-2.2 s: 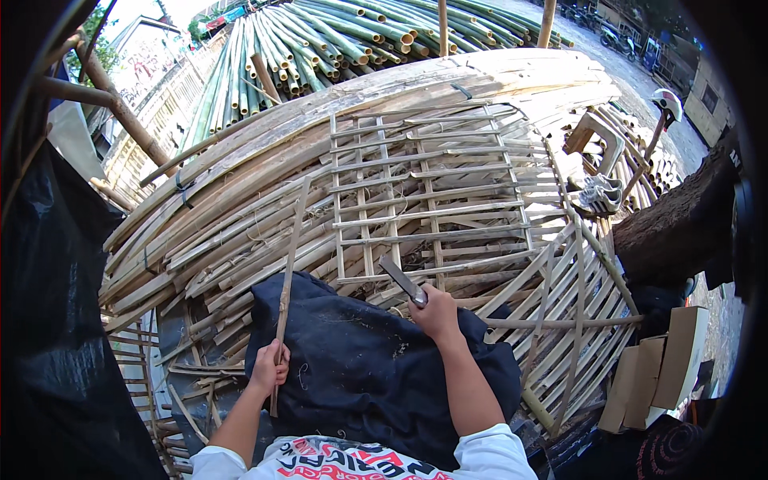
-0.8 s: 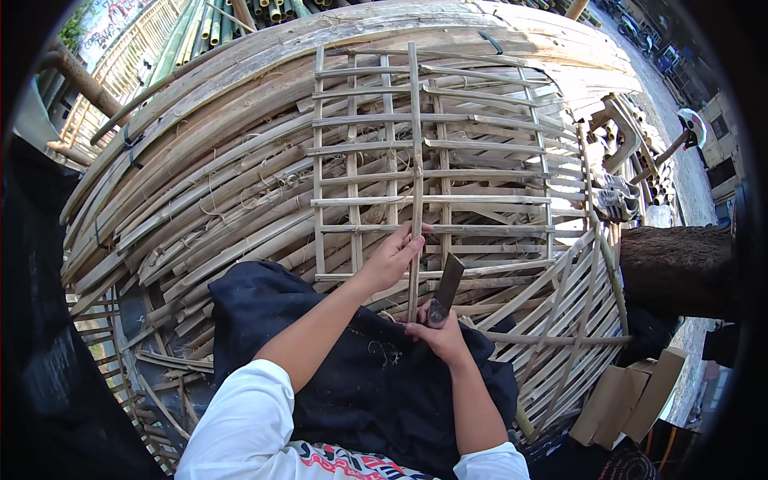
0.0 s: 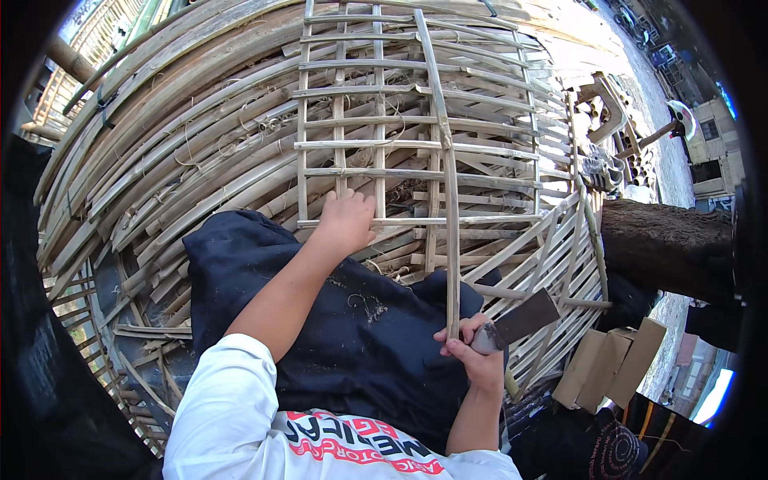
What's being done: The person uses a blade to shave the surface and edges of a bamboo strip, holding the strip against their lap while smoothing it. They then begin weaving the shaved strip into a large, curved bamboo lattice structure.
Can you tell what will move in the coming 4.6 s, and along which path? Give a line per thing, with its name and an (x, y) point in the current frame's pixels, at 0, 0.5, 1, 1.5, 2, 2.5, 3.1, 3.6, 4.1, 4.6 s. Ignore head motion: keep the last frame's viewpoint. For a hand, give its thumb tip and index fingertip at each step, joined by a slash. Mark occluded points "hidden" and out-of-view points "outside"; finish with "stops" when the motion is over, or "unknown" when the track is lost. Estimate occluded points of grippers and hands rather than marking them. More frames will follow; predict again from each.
long thin bamboo strip: (449, 164) (446, 304) (441, 377) (446, 308) (435, 242) (427, 164) (400, 145) (408, 139) (427, 123) (434, 116)
metal-handled flat blade: (492, 336) (505, 469) outside (477, 448) (473, 372) (464, 276) (449, 261) (458, 253) (454, 240) (458, 239)
bamboo lattice panel: (420, 106) (417, 101) (434, 104) (441, 97) (435, 104) (437, 114) (433, 111) (431, 115) (428, 116) (422, 110)
left hand: (371, 229)/(366, 209) (360, 219)/(363, 216) (363, 211)/(365, 203) (381, 220)/(381, 208) (378, 224)/(379, 210) (381, 228)/(384, 214) (369, 233)/(379, 216) (370, 235)/(379, 217) (373, 235)/(379, 220) (380, 234)/(379, 219)
right hand: (447, 344)/(466, 338) outside/(484, 476) outside (445, 456)/(459, 451) (436, 381)/(453, 377) (428, 282)/(442, 285) (416, 264)/(430, 266) (422, 254)/(437, 255) (422, 235)/(434, 242) (441, 225)/(442, 222)

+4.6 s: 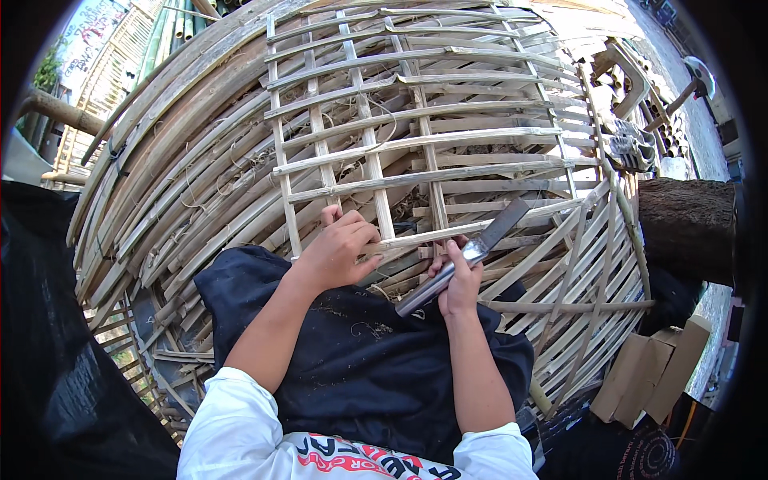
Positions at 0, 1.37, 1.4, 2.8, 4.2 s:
left hand: (378, 259)/(374, 244) (294, 155)/(288, 167) (294, 154)/(293, 167) (311, 156)/(306, 165) (302, 153)/(297, 159)

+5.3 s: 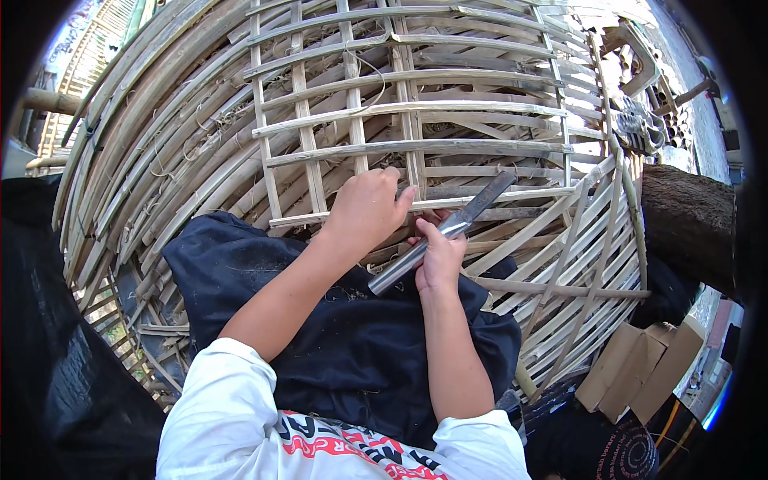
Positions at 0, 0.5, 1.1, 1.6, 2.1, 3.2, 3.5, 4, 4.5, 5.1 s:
metal-handled flat blade: (449, 228) (452, 224) (464, 227) (462, 227) (458, 226) (459, 228) (460, 227) (460, 225) (462, 227) (468, 231)
bamboo lattice panel: (407, 82) (409, 74) (412, 73) (411, 78) (409, 83) (411, 84) (413, 84) (412, 86) (415, 86) (422, 85)
left hand: (411, 192)/(396, 180) (419, 180)/(397, 172) (424, 170)/(406, 166) (420, 167)/(415, 169) (420, 173)/(403, 171) (426, 180)/(406, 168) (432, 187)/(410, 168) (427, 186)/(408, 163) (429, 188)/(409, 166) (432, 190)/(414, 165)
right hand: (421, 218)/(434, 208) (429, 204)/(432, 209) (439, 206)/(443, 209) (435, 207)/(445, 205) (435, 207)/(439, 211) (436, 207)/(443, 209) (438, 205)/(441, 209) (435, 206)/(438, 209) (436, 208)/(442, 205) (440, 211)/(448, 205)

